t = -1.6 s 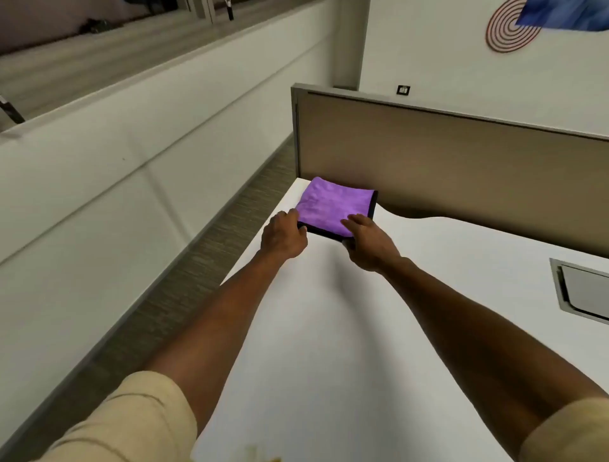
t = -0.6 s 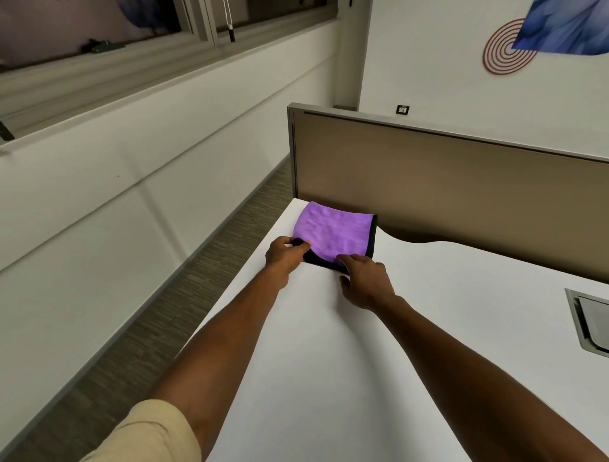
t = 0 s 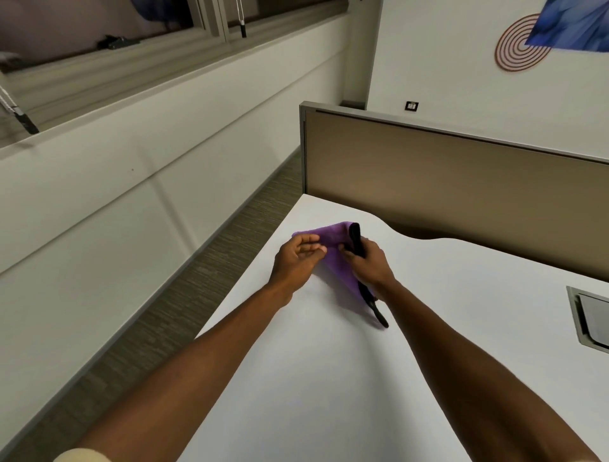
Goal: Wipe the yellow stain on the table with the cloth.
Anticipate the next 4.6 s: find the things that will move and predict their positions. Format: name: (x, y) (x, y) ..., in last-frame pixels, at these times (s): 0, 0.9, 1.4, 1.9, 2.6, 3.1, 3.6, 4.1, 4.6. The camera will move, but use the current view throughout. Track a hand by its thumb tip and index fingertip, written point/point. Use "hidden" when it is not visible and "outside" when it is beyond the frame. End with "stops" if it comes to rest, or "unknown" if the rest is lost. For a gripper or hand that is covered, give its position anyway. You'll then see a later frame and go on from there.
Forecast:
purple cloth with black trim: (343, 255) (312, 375) outside outside outside outside outside outside outside
left hand: (325, 250)/(320, 240) (229, 342)/(259, 354) (182, 434)/(202, 390) (185, 432)/(207, 391) (184, 431)/(208, 393) (185, 430)/(207, 394) (188, 428)/(209, 393) (187, 433)/(211, 393) (186, 435)/(210, 394)
right hand: (342, 249)/(340, 248) (318, 369)/(301, 363) outside outside outside outside outside outside outside

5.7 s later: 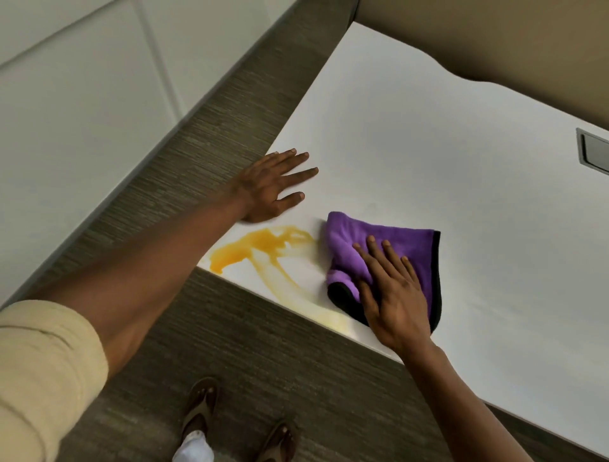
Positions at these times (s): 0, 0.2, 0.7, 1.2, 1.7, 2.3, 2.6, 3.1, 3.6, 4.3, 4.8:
purple cloth with black trim: (383, 269) (411, 259) (397, 278) (367, 251) (354, 267) (366, 286) (401, 285) (395, 295) (361, 296) (362, 313) (336, 309)
right hand: (364, 276)/(367, 240) (384, 254)/(394, 225) (382, 289)/(381, 251) (355, 261)/(351, 230) (338, 271)/(338, 240) (345, 290)/(357, 252) (367, 280)/(394, 251) (367, 283)/(394, 257) (339, 294)/(364, 266) (336, 302)/(362, 277) (304, 303)/(331, 273)

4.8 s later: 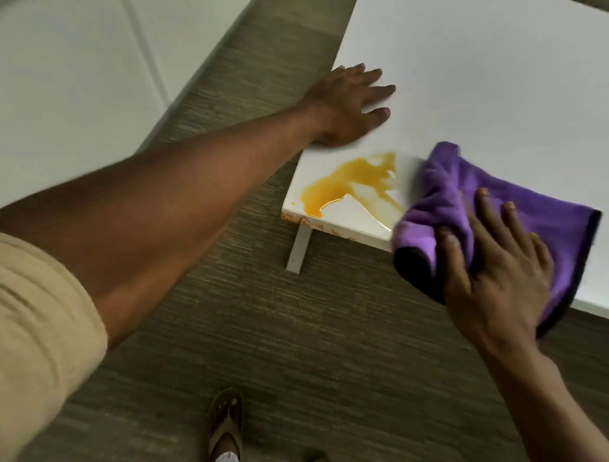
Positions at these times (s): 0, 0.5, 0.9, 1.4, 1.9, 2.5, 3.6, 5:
purple cloth with black trim: (493, 236) (455, 216) (462, 170) (474, 215) (452, 216) (444, 226) (436, 224) hidden
left hand: (383, 111)/(387, 86) (384, 110)/(387, 82) (384, 108)/(387, 81) (377, 99)/(388, 81) (382, 89)/(383, 86) (384, 76)/(382, 78) (381, 105)/(381, 77) unknown
right hand: (446, 237)/(463, 197) (400, 232)/(420, 182) (416, 173)/(428, 126) (451, 234)/(439, 170) (432, 252)/(404, 189) (420, 262)/(392, 195) (413, 247)/(399, 189) unknown

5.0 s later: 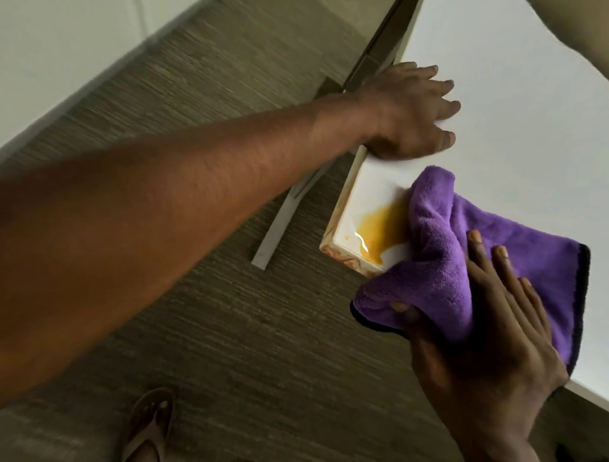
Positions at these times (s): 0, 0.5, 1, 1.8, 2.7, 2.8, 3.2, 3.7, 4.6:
purple cloth with black trim: hidden hidden hidden (452, 267) (458, 273) (463, 276) (459, 280) (443, 264) (470, 263)

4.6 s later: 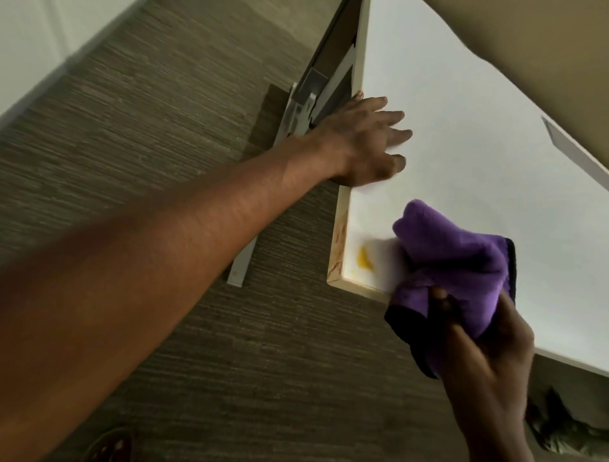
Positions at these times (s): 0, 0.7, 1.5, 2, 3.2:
purple cloth with black trim: (455, 276) (446, 252) (413, 285) (426, 280) (415, 256)
left hand: (404, 155)/(408, 128) (402, 142)/(406, 131) (402, 148)/(406, 133) (401, 149)/(404, 135) (389, 153)/(400, 141)
right hand: (442, 292)/(434, 285) (434, 266)/(425, 247) (366, 347)/(368, 259) (387, 324)/(394, 250) (370, 294)/(371, 214)

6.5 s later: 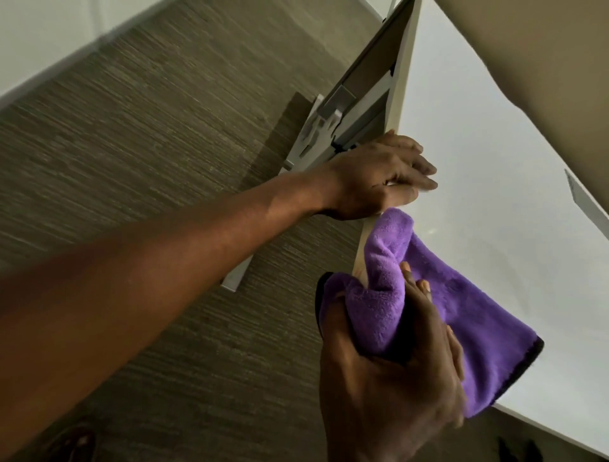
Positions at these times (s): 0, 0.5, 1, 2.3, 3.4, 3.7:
purple cloth with black trim: hidden hidden hidden (426, 311) (424, 328) (412, 306)

